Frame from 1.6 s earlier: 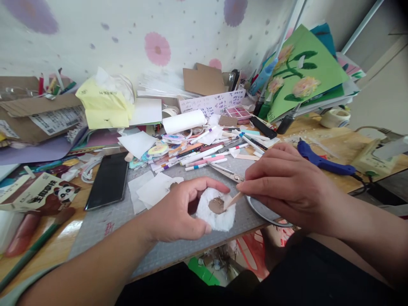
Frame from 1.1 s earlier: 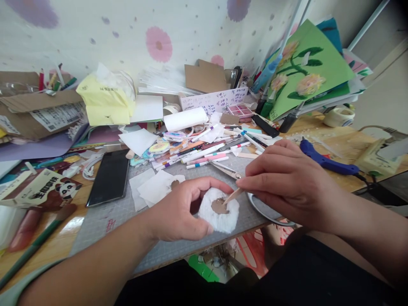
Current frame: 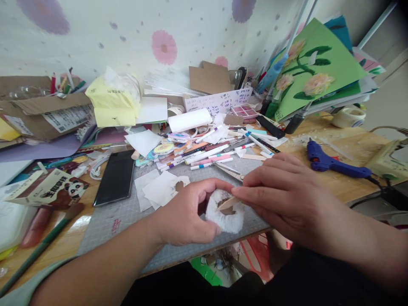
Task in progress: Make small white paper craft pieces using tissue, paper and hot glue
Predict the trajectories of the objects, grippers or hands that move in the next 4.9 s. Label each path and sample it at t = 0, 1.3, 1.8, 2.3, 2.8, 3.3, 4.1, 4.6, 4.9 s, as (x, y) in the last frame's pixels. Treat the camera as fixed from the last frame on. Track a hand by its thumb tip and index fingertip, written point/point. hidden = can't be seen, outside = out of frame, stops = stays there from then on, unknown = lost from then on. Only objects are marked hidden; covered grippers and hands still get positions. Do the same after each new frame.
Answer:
white tissue craft piece with brown center: (226, 211) (226, 213) (223, 197) (223, 196) (227, 204) (226, 201) (219, 190) (216, 187) (215, 186)
pointed flat wooden stick: (229, 203) (228, 197) (235, 191) (232, 187) (225, 190) (231, 189) (231, 185) (232, 180) (236, 178)
left hand: (222, 234)/(237, 194) (224, 236)/(238, 199) (229, 223)/(227, 183) (229, 220)/(226, 182) (230, 229)/(232, 192) (230, 224)/(230, 184) (225, 208)/(221, 176) (223, 203)/(217, 174) (223, 202)/(216, 173)
right hand: (252, 197)/(238, 196) (248, 191)/(235, 192) (255, 188)/(242, 187) (253, 188)/(239, 186) (241, 187)/(230, 189) (251, 186)/(239, 186) (253, 188)/(240, 184) (261, 189)/(243, 182) (265, 192)/(249, 183)

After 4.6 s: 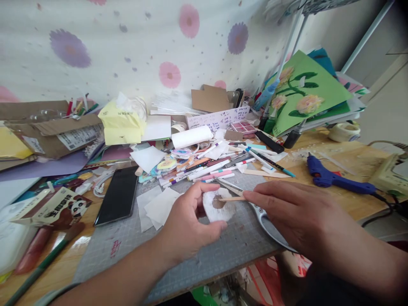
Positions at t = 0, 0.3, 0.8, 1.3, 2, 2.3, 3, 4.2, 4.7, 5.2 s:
pointed flat wooden stick: (235, 199) (238, 197) (252, 188) (296, 231) (240, 216) (237, 216) (268, 242) (275, 252) hidden hidden
left hand: (226, 223)/(219, 191) (226, 222)/(218, 191) (223, 218)/(215, 188) (227, 222)/(217, 189) (226, 226)/(219, 191) (224, 225)/(219, 191) (225, 223)/(219, 189) (228, 231)/(223, 192) stops
right hand: (263, 209)/(245, 201) (267, 212)/(251, 202) (275, 197)/(266, 206) (276, 228)/(264, 220) (270, 249)/(246, 233) (267, 251)/(240, 233) (267, 244)/(246, 229) (264, 242)/(246, 237) unknown

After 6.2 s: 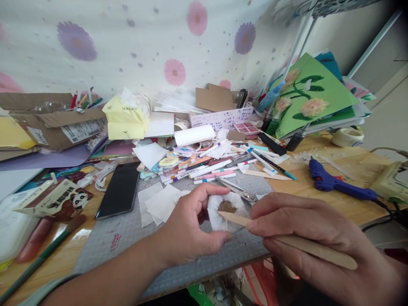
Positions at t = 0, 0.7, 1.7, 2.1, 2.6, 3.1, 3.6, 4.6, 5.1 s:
white tissue craft piece with brown center: (227, 212) (229, 219) stops
pointed flat wooden stick: (287, 240) (283, 227) (291, 220) (290, 218) (287, 220) (299, 212) (291, 218) (293, 224) (299, 226)
left hand: (232, 240)/(228, 195) (234, 248)/(233, 201) (235, 248)/(232, 200) (236, 249)/(232, 200) (236, 249)/(233, 201) (235, 250)/(232, 201) (234, 248)/(231, 201) stops
right hand: (272, 240)/(257, 240) (266, 233)/(251, 230) (276, 231)/(267, 230) (276, 232)/(266, 229) (277, 234)/(269, 231) (283, 225)/(274, 219) (274, 227)/(264, 222) (277, 234)/(267, 228) (277, 236)/(267, 229)

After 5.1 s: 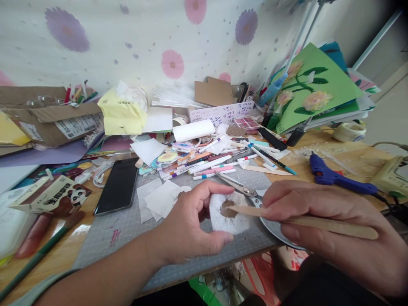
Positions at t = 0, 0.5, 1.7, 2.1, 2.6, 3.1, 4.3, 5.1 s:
pointed flat wooden stick: (300, 221) (293, 228) (296, 224) (295, 220) (293, 228) (294, 223) (296, 220) (301, 220)
right hand: (276, 231)/(267, 224) (276, 232)/(264, 230) (280, 235)/(267, 232) (277, 231)/(265, 226) (276, 230)/(262, 234) (279, 228)/(264, 232) (279, 228)/(262, 228) (279, 227)/(266, 223)

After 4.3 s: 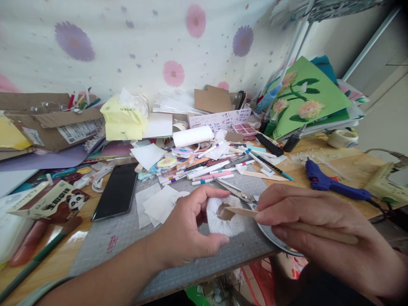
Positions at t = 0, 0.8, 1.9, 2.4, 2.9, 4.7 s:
pointed flat wooden stick: (289, 224) (293, 224) (245, 227) (262, 224) (309, 241) (271, 210)
right hand: (274, 232)/(257, 232) (274, 232)/(261, 228) (272, 262)/(253, 257) (292, 260)/(262, 249) (298, 248)/(282, 225) (293, 238)/(270, 226)

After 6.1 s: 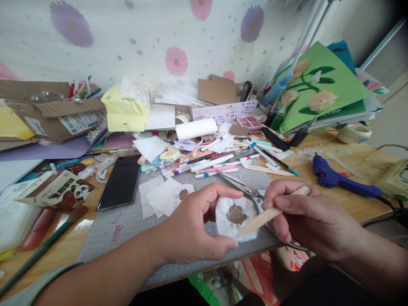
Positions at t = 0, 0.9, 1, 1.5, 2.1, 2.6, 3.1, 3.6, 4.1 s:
pointed flat wooden stick: (272, 212) (289, 197) (283, 201) (291, 198) (279, 204) (281, 204) (283, 200) (277, 206) (298, 197)
right hand: (273, 200)/(270, 208) (288, 188)/(279, 193) (288, 192)/(278, 195) (292, 191)/(284, 196) (282, 196)/(273, 198) (285, 199)/(275, 201) (285, 195)/(276, 199) (282, 195)/(274, 201) (307, 184)/(297, 192)

